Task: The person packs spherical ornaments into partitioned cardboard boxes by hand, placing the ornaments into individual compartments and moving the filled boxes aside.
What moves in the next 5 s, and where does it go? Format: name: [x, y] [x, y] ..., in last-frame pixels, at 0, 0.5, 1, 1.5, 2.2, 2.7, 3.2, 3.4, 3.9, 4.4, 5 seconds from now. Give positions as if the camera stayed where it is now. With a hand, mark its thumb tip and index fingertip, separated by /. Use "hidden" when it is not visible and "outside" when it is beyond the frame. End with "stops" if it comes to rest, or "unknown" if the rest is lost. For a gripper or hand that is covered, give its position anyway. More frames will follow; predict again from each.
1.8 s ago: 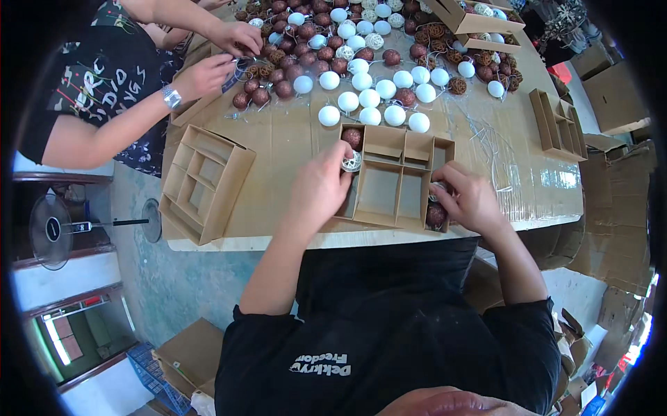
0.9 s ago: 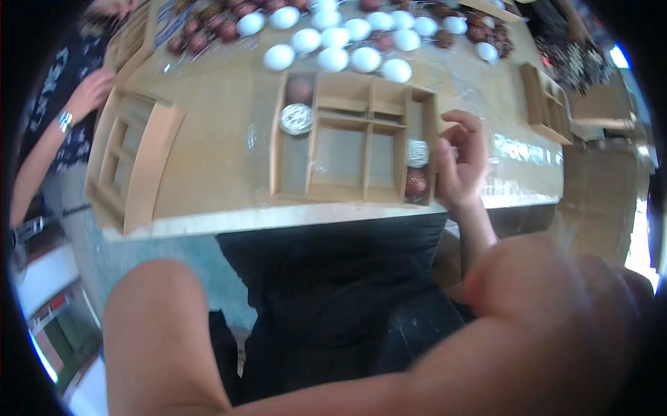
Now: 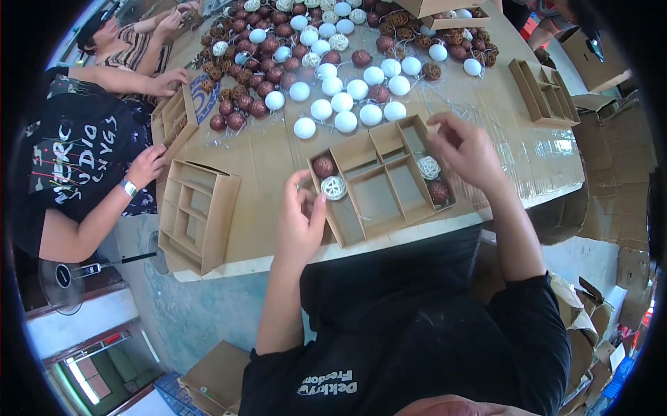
dark red glitter ball: [379, 94] [380, 79] [440, 139] [374, 41] stops
smooth white ball: [304, 128] [304, 128] [304, 128] [298, 121] [343, 210] [343, 207] [341, 207] [344, 200] stops
smooth white ball: [399, 85] [399, 85] [399, 85] [391, 85] [422, 145] [421, 148] stops
white wicker ball: [339, 43] [339, 43] [339, 43] [339, 43] [339, 43] [339, 43] [339, 43] [339, 43] [342, 24] [340, 220] [319, 213]
left hand: [322, 195]/[307, 172] [323, 191]/[309, 170] [314, 158]/[310, 147] [309, 127]/[296, 112] [349, 222]/[345, 201] [344, 221]/[341, 201] [344, 222]/[340, 198] [335, 191]/[332, 162] [343, 35]/[342, 16] [352, 237]/[340, 209] [331, 232]/[301, 200]
right hand: [430, 137]/[433, 122] [380, 85]/[387, 70] [422, 142]/[438, 122] [377, 93]/[389, 72] [420, 156]/[423, 136] [423, 159]/[416, 141] [428, 163]/[421, 146] [455, 146]/[457, 131] [462, 135]/[461, 130] [459, 134]/[460, 126] [461, 133]/[461, 124]

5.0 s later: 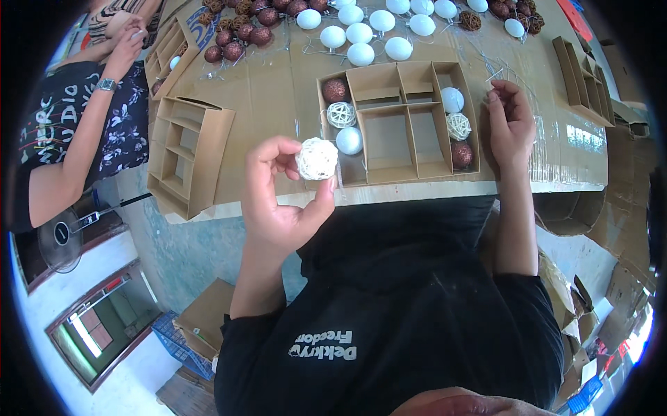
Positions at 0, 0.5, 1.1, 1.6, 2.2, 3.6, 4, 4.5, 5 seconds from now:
partitioned cardboard box: [397, 123] [397, 123] [397, 123] [397, 123] [397, 123] [397, 123] [397, 123] [397, 123] [398, 84]
white wicker ball: [341, 114] [341, 114] [341, 114] [341, 114] [341, 114] [341, 114] [341, 114] [331, 102] [320, 86]
white wicker ball: [457, 126] [457, 126] [457, 126] [457, 126] [457, 126] [457, 126] [457, 126] [466, 114] [477, 99]
smooth white ball: [349, 140] [349, 140] [349, 140] [349, 140] [349, 140] [349, 140] [349, 140] [342, 132] [333, 120]
smooth white ball: [451, 100] [451, 100] [451, 100] [451, 100] [451, 100] [451, 100] [451, 100] [458, 82] [466, 62]
white wicker ball: [316, 159] [323, 13] stops
brown wicker ball: hidden hidden hidden hidden [330, 142] [346, 167] [345, 168] [342, 162] [338, 154]
brown wicker ball: hidden hidden [525, 22] [533, 41] [468, 79] [445, 72] [439, 76] [448, 56] [458, 29]
left hand: [329, 181]/[294, 143] [290, 40]/outside [285, 95]/[278, 81] [463, 28]/[470, 11] [334, 160]/[331, 122] [350, 169]/[344, 156] [357, 170]/[341, 141] [386, 159]/[334, 91] [338, 157]/[289, 75]
right hand: [492, 93]/[493, 84] [488, 97]/[490, 86] [504, 16]/[514, 15] [528, 48]/[541, 31] [470, 91]/[462, 60] [447, 74]/[444, 57] [437, 79]/[445, 47] [400, 132]/[438, 66] [483, 68]/[476, 47]

